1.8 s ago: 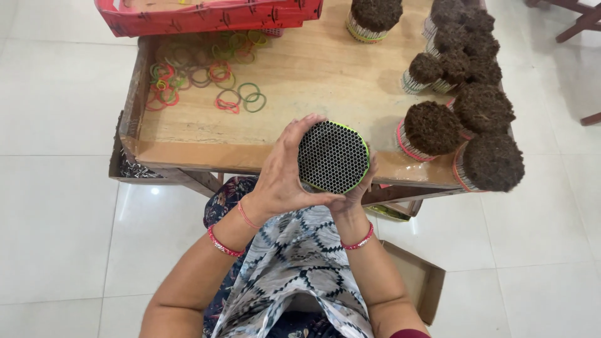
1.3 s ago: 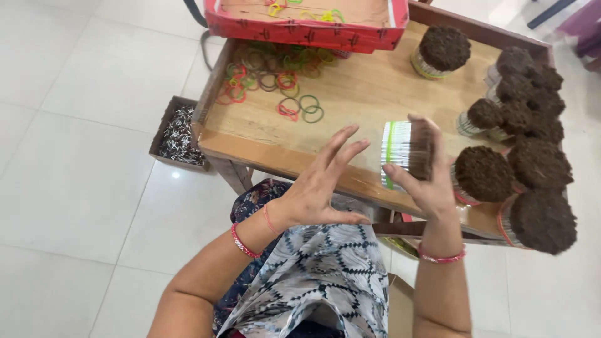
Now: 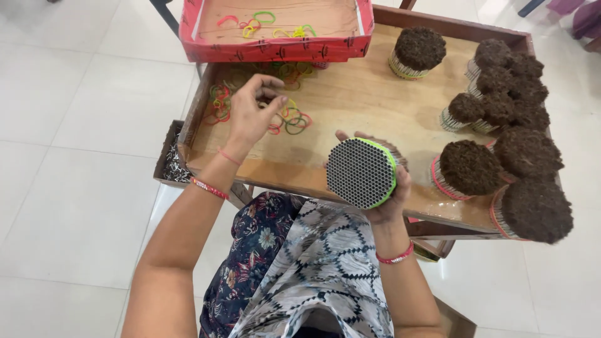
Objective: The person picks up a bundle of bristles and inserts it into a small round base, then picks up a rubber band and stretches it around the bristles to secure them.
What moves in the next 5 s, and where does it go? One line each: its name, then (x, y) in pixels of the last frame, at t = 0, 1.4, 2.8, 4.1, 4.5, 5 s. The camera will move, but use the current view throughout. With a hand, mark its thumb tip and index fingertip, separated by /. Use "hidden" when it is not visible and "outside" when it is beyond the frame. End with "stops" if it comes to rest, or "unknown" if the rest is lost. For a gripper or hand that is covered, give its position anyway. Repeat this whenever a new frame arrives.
large bristle bundle with green band: (365, 172) (375, 210) (413, 200) (356, 212) (381, 157) (385, 148)
yellow rubber band: hidden (361, 176) (330, 196) (350, 170) hidden hidden
left hand: (284, 99)/(280, 87) (364, 259)/(364, 176) (275, 184)/(282, 162) (343, 184)/(349, 166) (334, 159)/(328, 163) (374, 160)/(376, 151)
right hand: (401, 168)/(365, 133) (397, 211)/(374, 184) (463, 226)/(423, 165) (332, 246)/(360, 191) (368, 191)/(377, 128) (380, 182)/(381, 120)

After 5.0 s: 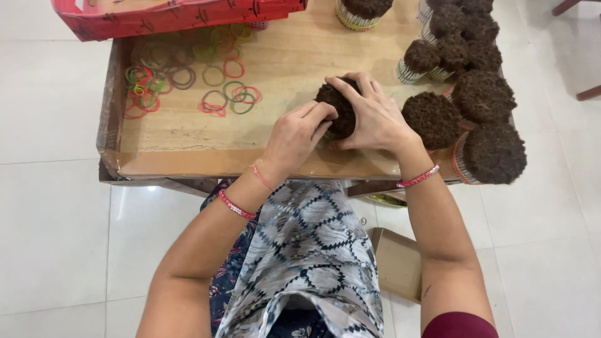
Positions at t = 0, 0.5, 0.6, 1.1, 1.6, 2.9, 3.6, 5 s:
large bristle bundle with green band: (338, 108) (342, 109) (340, 107) (337, 109) (341, 111) (350, 114) (347, 114) (384, 41)
left hand: (328, 124)/(329, 114) (312, 121)/(312, 104) (309, 120)/(308, 99) (312, 126)/(316, 88) (321, 133)/(329, 83) (322, 140)/(330, 92) (329, 145)/(341, 84) (354, 90)/(365, 67)
right hand: (339, 145)/(329, 76) (322, 141)/(341, 76) (318, 138)/(341, 77) (329, 141)/(347, 74) (329, 140)/(355, 78) (341, 148)/(366, 78) (335, 146)/(368, 82) (463, 291)/(471, 300)

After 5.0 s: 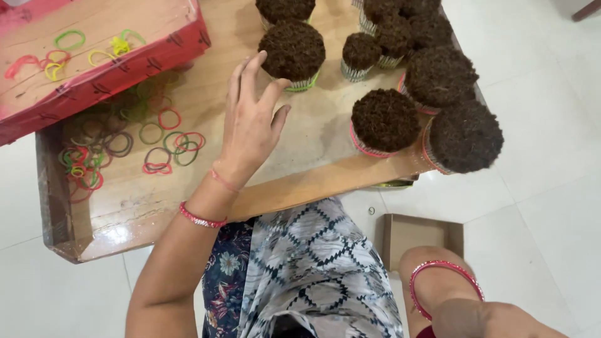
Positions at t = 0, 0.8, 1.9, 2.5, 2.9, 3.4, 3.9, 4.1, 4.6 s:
large bristle bundle with green band: (292, 55) (269, 36) stops
bunch of small bristle bundles: (378, 50) (378, 50) (393, 55) (297, 104) (293, 104) (284, 108) (267, 123) (267, 127) (273, 132)
bristle bundle with pink band: (384, 123) (384, 123) (368, 153) (365, 115) (370, 82) stops
left hand: (283, 111)/(285, 86) (349, 85)/(352, 63) (408, 55)/(418, 54) (295, 84)/(294, 74) (269, 92)/(262, 80) (269, 153)/(252, 103) (266, 170)/(215, 108) (267, 171)/(209, 107) (266, 178)/(217, 108)

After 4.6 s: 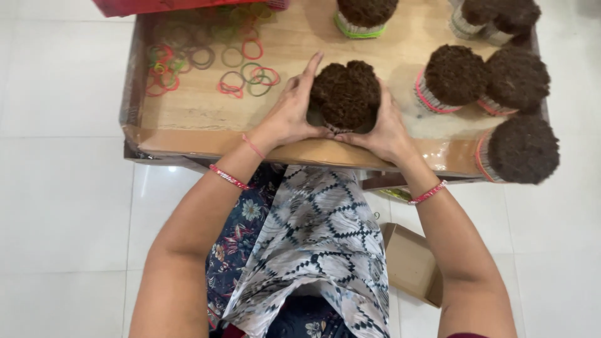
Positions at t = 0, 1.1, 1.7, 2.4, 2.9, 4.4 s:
bunch of small bristle bundles: (346, 96) (349, 100) (349, 100) (349, 100) (360, 95) (349, 98)
pink rubber band: (230, 89) (296, 164) (345, 180) (344, 131) hidden hidden
left hand: (330, 134)/(316, 50) (286, 143)/(288, 129) (305, 188)/(322, 182) (308, 74)/(333, 46) (317, 81)/(330, 65) (333, 128)/(325, 62)
right hand: (338, 140)/(378, 71) (329, 174)/(348, 143) (384, 195)/(380, 187) (388, 142)/(408, 63) (379, 123)/(380, 86) (362, 129)/(377, 91)

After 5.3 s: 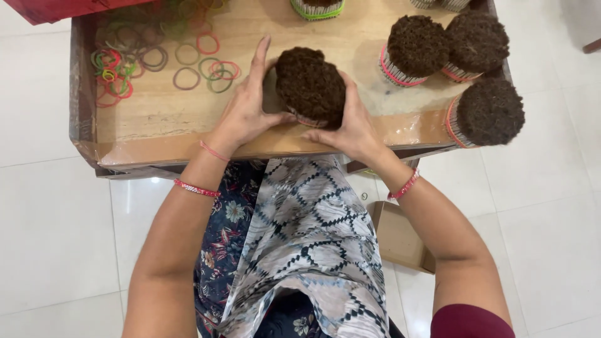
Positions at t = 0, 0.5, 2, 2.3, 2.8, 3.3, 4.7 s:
bunch of small bristle bundles: (310, 86) (307, 89) (324, 111) (325, 120) (334, 111) (372, 88) (306, 85)
dark green rubber band: hidden hidden hidden hidden (336, 137) (278, 153) hidden
yellow rubber band: hidden hidden (291, 103) (315, 100) (340, 80) (364, 61) hidden
left hand: (295, 124)/(265, 39) (284, 129)/(260, 52) (331, 159)/(356, 146) (337, 166)/(349, 149) (337, 167)/(348, 152) (275, 151)/(282, 145) (296, 128)/(292, 41)
right hand: (309, 138)/(336, 70) (321, 130)/(346, 50) (337, 143)/(315, 132) (357, 138)/(326, 124) (373, 133)/(339, 108) (386, 111)/(377, 76) (305, 128)/(339, 39)

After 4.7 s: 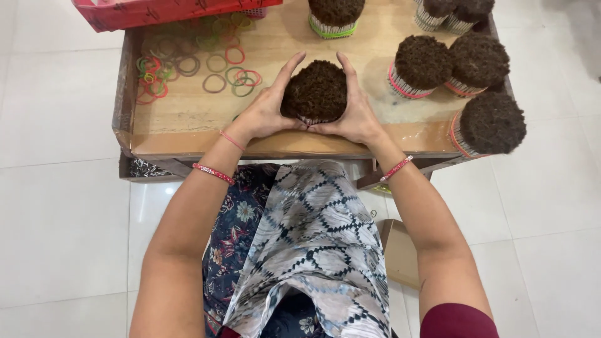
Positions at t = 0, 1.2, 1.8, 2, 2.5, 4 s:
bunch of small bristle bundles: (315, 93) (361, 92) (309, 95) (306, 96) (330, 114) (361, 88)
left hand: (304, 130)/(304, 52) (270, 125)/(278, 106) (301, 133)/(291, 60) (300, 132)/(288, 57) (327, 139)/(360, 116) (267, 119)/(269, 106)
right hand: (312, 131)/(345, 53) (337, 121)/(382, 76) (312, 138)/(340, 46) (306, 135)/(330, 52) (349, 134)/(334, 123) (358, 105)/(380, 74)

